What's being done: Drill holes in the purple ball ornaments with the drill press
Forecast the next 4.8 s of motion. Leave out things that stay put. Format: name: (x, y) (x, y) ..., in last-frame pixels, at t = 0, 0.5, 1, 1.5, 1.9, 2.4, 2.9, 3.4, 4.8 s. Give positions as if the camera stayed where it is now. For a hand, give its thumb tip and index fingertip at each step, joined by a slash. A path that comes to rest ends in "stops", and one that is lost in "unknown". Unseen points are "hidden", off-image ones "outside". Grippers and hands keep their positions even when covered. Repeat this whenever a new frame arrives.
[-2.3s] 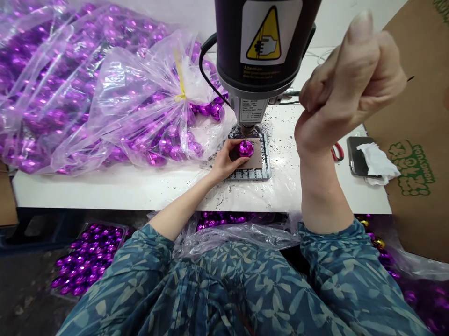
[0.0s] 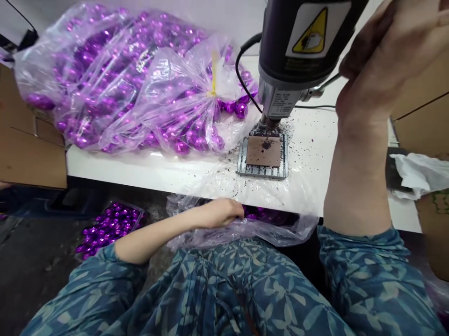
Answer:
drill press feed lever: hidden (341, 67) (336, 72) (332, 80) (332, 82) (336, 81) (331, 87) (324, 96) (329, 82)
purple ball ornament: (241, 110) (246, 103) (233, 126) (248, 145) (258, 141) (265, 146) (266, 146) (266, 146) hidden

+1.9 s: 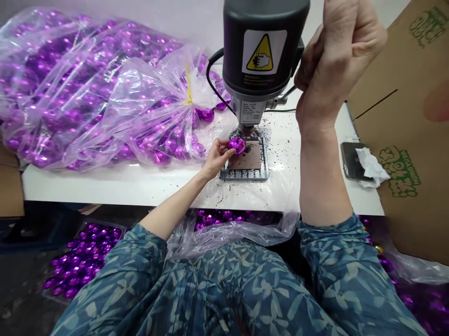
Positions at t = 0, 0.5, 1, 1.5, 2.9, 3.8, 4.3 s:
drill press feed lever: (290, 91) (291, 91) (285, 97) (284, 104) (285, 92) (290, 91) (290, 94)
purple ball ornament: (237, 146) (245, 150) (246, 149) (245, 150) hidden hidden hidden
purple ball ornament: (207, 115) (207, 115) (207, 115) (207, 115) (207, 115) (216, 124) (238, 148)
left hand: (236, 149)/(228, 145) (248, 157)/(241, 144) (251, 159)/(243, 145) (251, 159)/(242, 145) (218, 193)/(223, 203) (213, 118)/(212, 118) (241, 152)/(232, 143)
right hand: outside/(329, 46) outside/(329, 46) (347, 34)/(317, 94) (310, 102)/(309, 135) outside/(325, 64) outside/(324, 66) (350, 5)/(325, 68)

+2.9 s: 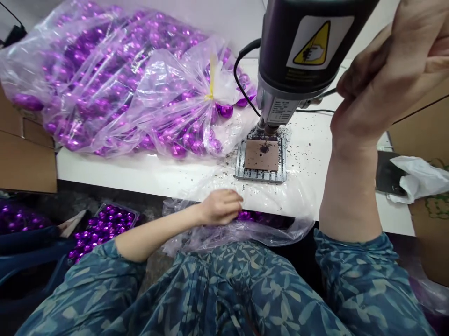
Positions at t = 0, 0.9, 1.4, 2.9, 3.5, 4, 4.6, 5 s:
drill press feed lever: (329, 92) (336, 91) (334, 95) (324, 107) (329, 93) (329, 92) (333, 88) (335, 85)
purple ball ornament: (226, 111) (236, 122) (256, 148) (263, 151) (258, 154) hidden hidden hidden
left hand: (231, 192)/(235, 202) (234, 116)/(232, 116) (259, 152)/(249, 143) (268, 160)/(261, 145) (263, 165)/(257, 152) (248, 238)/(261, 233) (224, 112)/(228, 108) (225, 116)/(228, 109)
right hand: outside/(385, 61) outside/(383, 64) outside/(381, 66) (367, 105)/(337, 140) outside/(397, 54) outside/(395, 48) outside/(386, 55) outside/(376, 61)

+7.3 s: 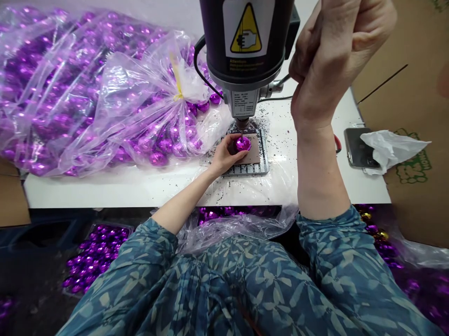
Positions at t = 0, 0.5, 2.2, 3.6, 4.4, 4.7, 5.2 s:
drill press feed lever: (285, 79) (277, 89) (283, 79) (285, 68) (283, 79) stops
purple ball ornament: hidden hidden hidden (204, 102) (233, 139) (239, 140) (243, 144)
left hand: (249, 152)/(241, 137) (249, 152)/(239, 138) (242, 231)/(254, 221) (206, 93)/(207, 89) (235, 143)/(230, 131) (240, 147)/(235, 133) (247, 154)/(240, 137)
right hand: outside/(323, 29) (321, 60)/(294, 102) outside/(322, 41) unknown

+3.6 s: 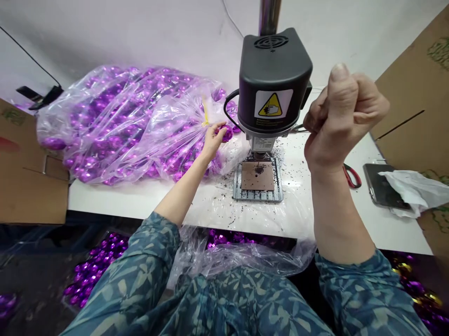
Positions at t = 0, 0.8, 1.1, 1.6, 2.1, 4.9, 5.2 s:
drill press feed lever: (299, 127) (297, 132) (296, 134) (295, 135) (292, 139) (296, 121) (297, 124)
purple ball ornament: (225, 133) (248, 166) (253, 168) (257, 172) (257, 171) hidden hidden
left hand: (228, 127)/(228, 123) (249, 170)/(245, 159) (254, 174)/(250, 161) (260, 181)/(255, 164) (260, 183)/(254, 165) unknown
right hand: (350, 72)/(326, 117) (344, 86)/(325, 108) (341, 87)/(326, 107) (338, 89)/(318, 112) (325, 129)/(325, 153) (343, 51)/(330, 102) (344, 52)/(331, 97)

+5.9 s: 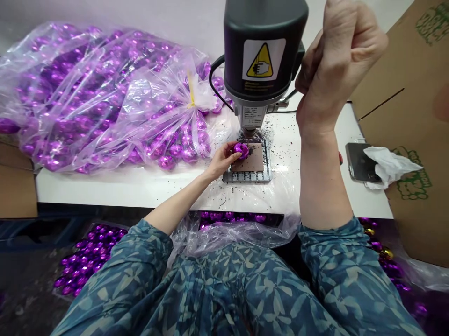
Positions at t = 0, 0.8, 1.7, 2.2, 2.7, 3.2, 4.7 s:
drill press feed lever: (291, 94) (287, 101) (288, 112) (288, 100) (290, 100) (286, 99) (289, 92)
left hand: (243, 153)/(238, 144) (251, 161)/(246, 146) (251, 161)/(245, 146) (245, 163)/(236, 151) (244, 236)/(251, 216) (250, 241)/(255, 236) unknown
right hand: outside/(327, 49) (340, 37)/(318, 95) (304, 124)/(299, 144) (339, 33)/(330, 73) (329, 30)/(319, 75) (333, 22)/(319, 83) (340, 17)/(316, 94)

